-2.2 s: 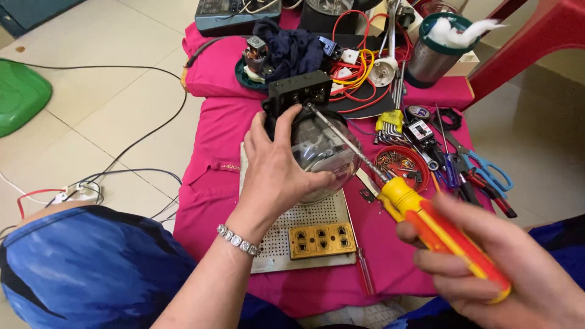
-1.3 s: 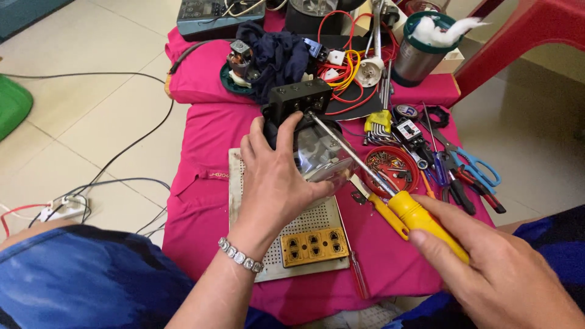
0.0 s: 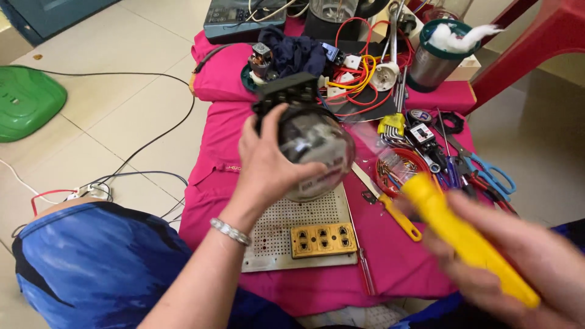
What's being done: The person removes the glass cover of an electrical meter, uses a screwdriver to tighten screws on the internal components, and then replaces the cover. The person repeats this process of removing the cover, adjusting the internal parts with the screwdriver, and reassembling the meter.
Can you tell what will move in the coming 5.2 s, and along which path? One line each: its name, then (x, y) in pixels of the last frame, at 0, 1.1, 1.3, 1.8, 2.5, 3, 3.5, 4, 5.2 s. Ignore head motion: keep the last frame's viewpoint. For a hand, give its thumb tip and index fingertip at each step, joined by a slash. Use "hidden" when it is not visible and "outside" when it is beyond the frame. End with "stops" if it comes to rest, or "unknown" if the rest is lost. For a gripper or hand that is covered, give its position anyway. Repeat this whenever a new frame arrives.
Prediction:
yellow and red screwdriver: (439, 212) (373, 210) (366, 209) stops
black electric meter body with white faceplate: (304, 140) (296, 161) (299, 163) stops
clear glass meter cover: (314, 154) (298, 153) (301, 154) (301, 156) (302, 157) (304, 157) (304, 160) (303, 160) (301, 155)
left hand: (319, 171)/(283, 107) (291, 139)/(255, 147) (290, 137)/(263, 153) (271, 116)/(267, 147) (258, 117)/(260, 143) (273, 138)/(259, 148) (267, 146)/(257, 152) (269, 145)/(259, 155) (249, 162)/(245, 155)
right hand: (458, 196)/(402, 200) (326, 134)/(327, 139) (332, 128)/(331, 133) (327, 137)/(326, 146) (331, 132)/(333, 148) (333, 137)/(334, 148) (334, 137)/(332, 147) (330, 136)/(327, 150) (344, 173)/(344, 175)

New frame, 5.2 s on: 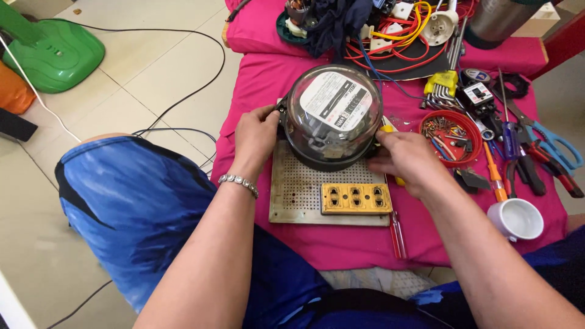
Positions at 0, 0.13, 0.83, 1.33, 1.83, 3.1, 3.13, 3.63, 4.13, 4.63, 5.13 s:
black electric meter body with white faceplate: (330, 122) (331, 122) (348, 124) (347, 123) (345, 117) stops
clear glass meter cover: (334, 110) (335, 110) (355, 113) (353, 111) (349, 105) stops
left hand: (279, 115)/(275, 109) (276, 119)/(275, 115) (287, 138)/(282, 135) (298, 135)/(299, 124) (294, 127)/(293, 120) (298, 131)/(296, 113) (298, 130)/(297, 113) (298, 126)/(298, 113) (297, 127)/(299, 112) stops
right hand: (379, 128)/(379, 135) (381, 124)/(379, 133) (394, 103)/(391, 110) (392, 119)/(390, 109) (398, 125)/(395, 110) (394, 129)/(392, 112) (394, 128)/(392, 113) (393, 130)/(391, 111) (396, 127)/(395, 112) (396, 128)/(393, 113) (393, 132)/(390, 117)

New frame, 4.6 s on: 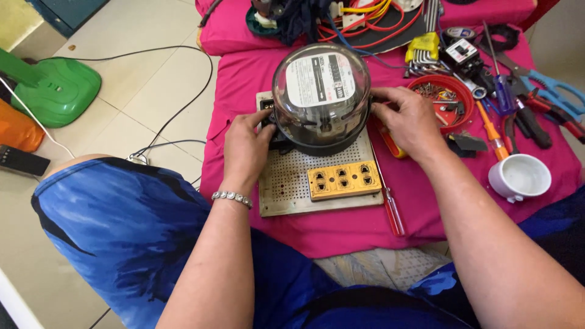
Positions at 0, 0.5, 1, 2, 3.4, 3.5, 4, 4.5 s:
left hand: (272, 130)/(270, 112) (271, 129)/(270, 109) (272, 117)/(272, 109) (272, 116)/(272, 106) (294, 97)/(274, 72) stops
right hand: (375, 109)/(369, 94) (372, 114)/(367, 99) (373, 115)/(368, 100) (374, 117)/(368, 99) (357, 92)/(357, 70) (357, 94)/(356, 75) (357, 92)/(357, 73) (362, 92)/(355, 74)

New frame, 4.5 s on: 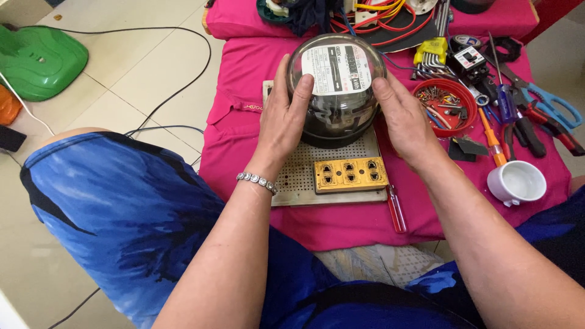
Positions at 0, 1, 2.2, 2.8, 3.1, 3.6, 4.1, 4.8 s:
left hand: (307, 81)/(286, 58) (312, 74)/(291, 71) (312, 73)/(291, 69) stops

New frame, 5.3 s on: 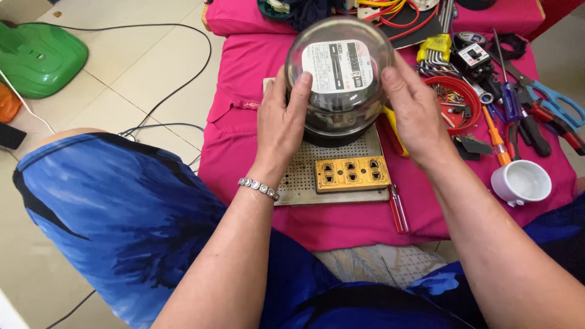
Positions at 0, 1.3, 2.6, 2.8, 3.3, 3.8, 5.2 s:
clear glass meter cover: (339, 70) (473, 52) (474, 61) (475, 59) (472, 59) (469, 59) (467, 60)
left hand: (305, 77)/(303, 68) (276, 91)/(276, 80) (282, 95)/(278, 93) (282, 96)/(277, 93) (269, 90)/(266, 98) (269, 98)/(269, 100) (270, 104)/(275, 103)
right hand: (388, 72)/(384, 45) (489, 65)/(432, 70) (487, 73)/(432, 81) (483, 73)/(434, 78) (482, 77)/(429, 82) stops

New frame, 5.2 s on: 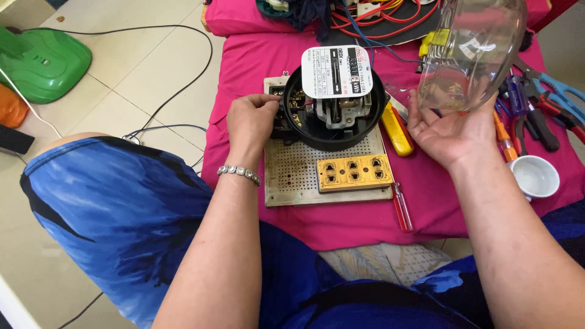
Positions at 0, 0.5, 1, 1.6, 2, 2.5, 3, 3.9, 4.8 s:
clear glass meter cover: (472, 56) (465, 54) (466, 53) (468, 55) (465, 56) (464, 56) (447, 46) (344, 73) (338, 86)
left hand: (271, 105)/(277, 104) (274, 105)/(278, 102) (274, 104)/(278, 101) (290, 106)/(282, 95) (281, 100)/(280, 98) (287, 97)/(283, 98) (279, 85)/(285, 103) (282, 86)/(291, 70) (281, 100)/(286, 83)
right hand: (487, 74)/(435, 81) (483, 72)/(432, 80) (485, 73)/(434, 77) (485, 72)/(433, 80) (478, 71)/(431, 80) (478, 69)/(428, 81) (477, 50)/(431, 68) (386, 44)/(376, 84) (371, 60)/(377, 88)

